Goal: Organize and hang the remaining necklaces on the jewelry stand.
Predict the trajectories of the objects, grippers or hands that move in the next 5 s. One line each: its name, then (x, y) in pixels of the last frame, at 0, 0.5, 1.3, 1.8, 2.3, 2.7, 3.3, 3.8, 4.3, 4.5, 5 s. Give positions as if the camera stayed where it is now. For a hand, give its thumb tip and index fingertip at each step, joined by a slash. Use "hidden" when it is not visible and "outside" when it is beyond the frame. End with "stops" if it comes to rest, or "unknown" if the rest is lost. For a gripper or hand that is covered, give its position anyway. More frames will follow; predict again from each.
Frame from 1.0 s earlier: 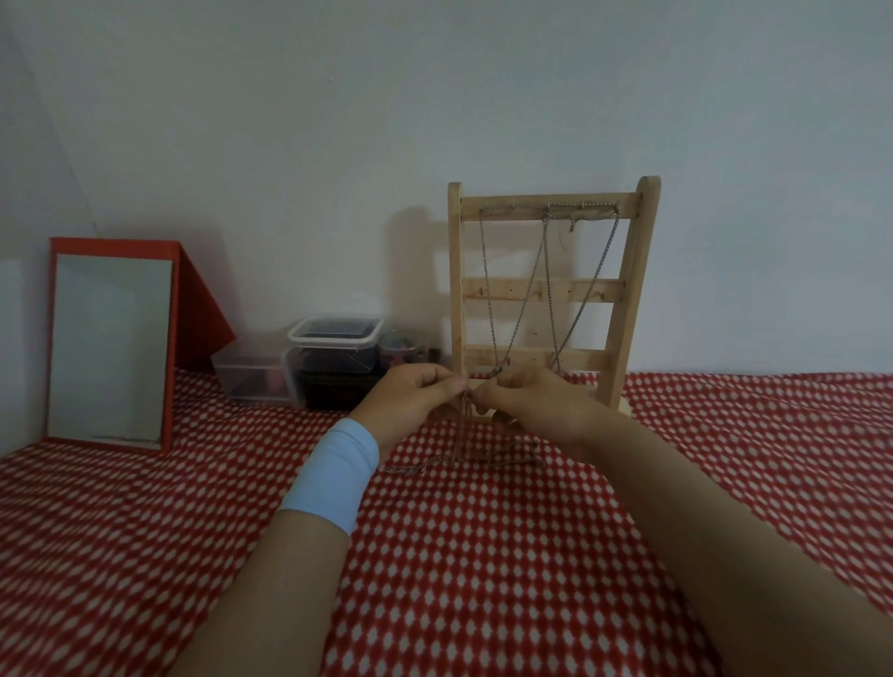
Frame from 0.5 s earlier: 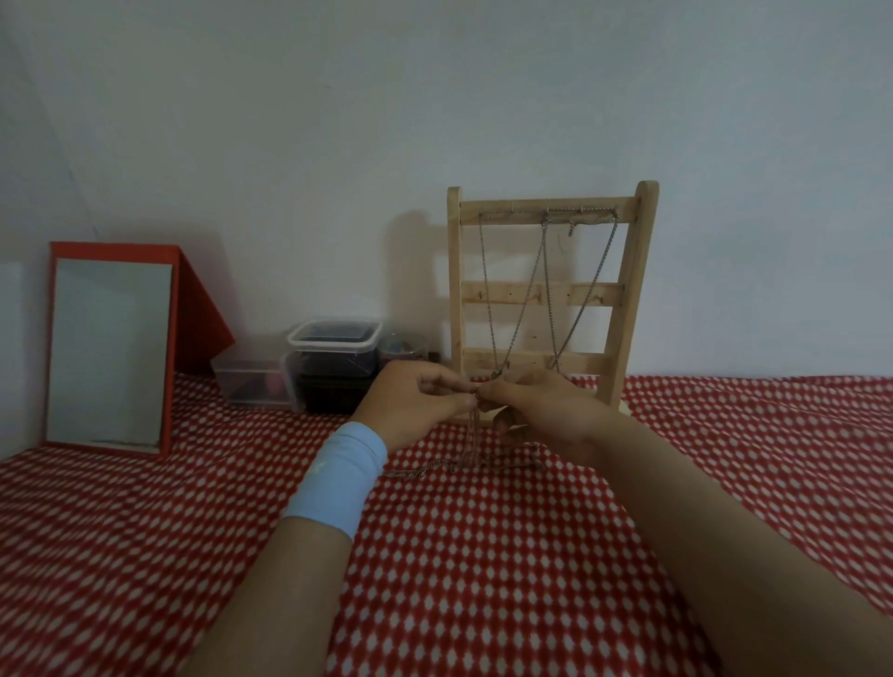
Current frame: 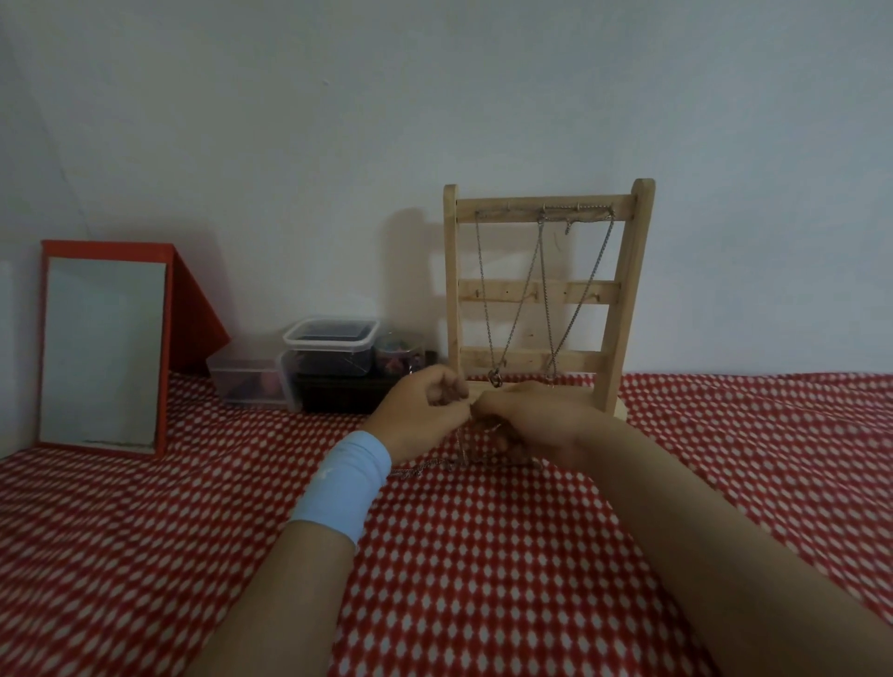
thin silver chain necklace: (467, 436) (465, 431) (469, 406) (465, 440) (498, 468) (483, 473) (522, 470) (486, 460) (492, 412) (481, 376) (480, 389)
thin metal chain necklace: (416, 468) (416, 468) (416, 468) (416, 468) (391, 437) (373, 414) (346, 380) (327, 419) (306, 464) hidden hidden
left hand: (463, 410)/(474, 398) (458, 394)/(469, 397) (442, 407)/(451, 417) (423, 407)/(427, 421) (489, 493)/(487, 471) (467, 477)/(460, 471) (301, 332)/(311, 347) (424, 421)/(437, 418) (478, 395)/(491, 413) (453, 356)/(457, 374) (457, 285)/(457, 302)
right hand: (469, 408)/(468, 427) (471, 389)/(485, 419) (504, 359)/(513, 384) (507, 431)/(484, 442) (501, 480)/(481, 445) (476, 484)/(481, 474) (528, 473)/(534, 469) (485, 471)/(497, 458) (487, 403)/(474, 390) (476, 394)/(458, 371) (480, 403)/(469, 361)

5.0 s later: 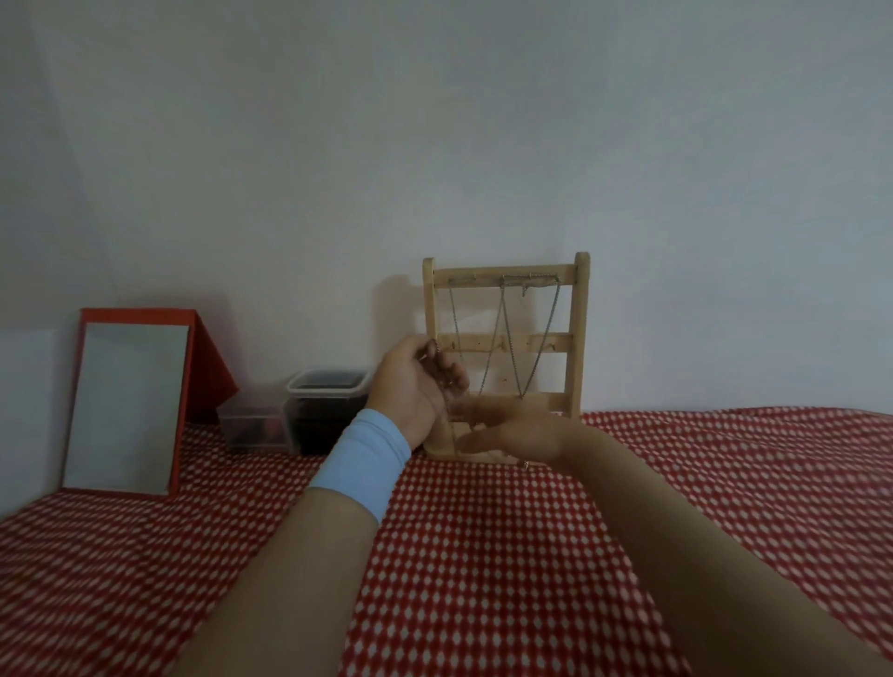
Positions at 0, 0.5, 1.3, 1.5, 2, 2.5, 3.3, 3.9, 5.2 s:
thin silver chain necklace: (453, 426) (466, 403) (474, 327) (478, 331) (472, 360) stops
thin metal chain necklace: hidden hidden hidden hidden hidden (340, 487) (429, 416) (488, 419) (549, 344)
left hand: (433, 340)/(431, 354) (421, 375)/(429, 383) (448, 326)/(439, 352) (450, 329)/(425, 360) (412, 390)/(416, 417) (358, 485)/(364, 484) (439, 368)/(440, 385) (450, 365)/(457, 360) (523, 337)/(507, 370)
right hand: (454, 438)/(446, 402) (479, 400)/(471, 421) (510, 320)/(513, 339) (520, 333)/(524, 348) (490, 393)/(503, 417) (356, 498)/(360, 496) (433, 411)/(440, 390) (510, 406)/(505, 437) (569, 344)/(586, 380)

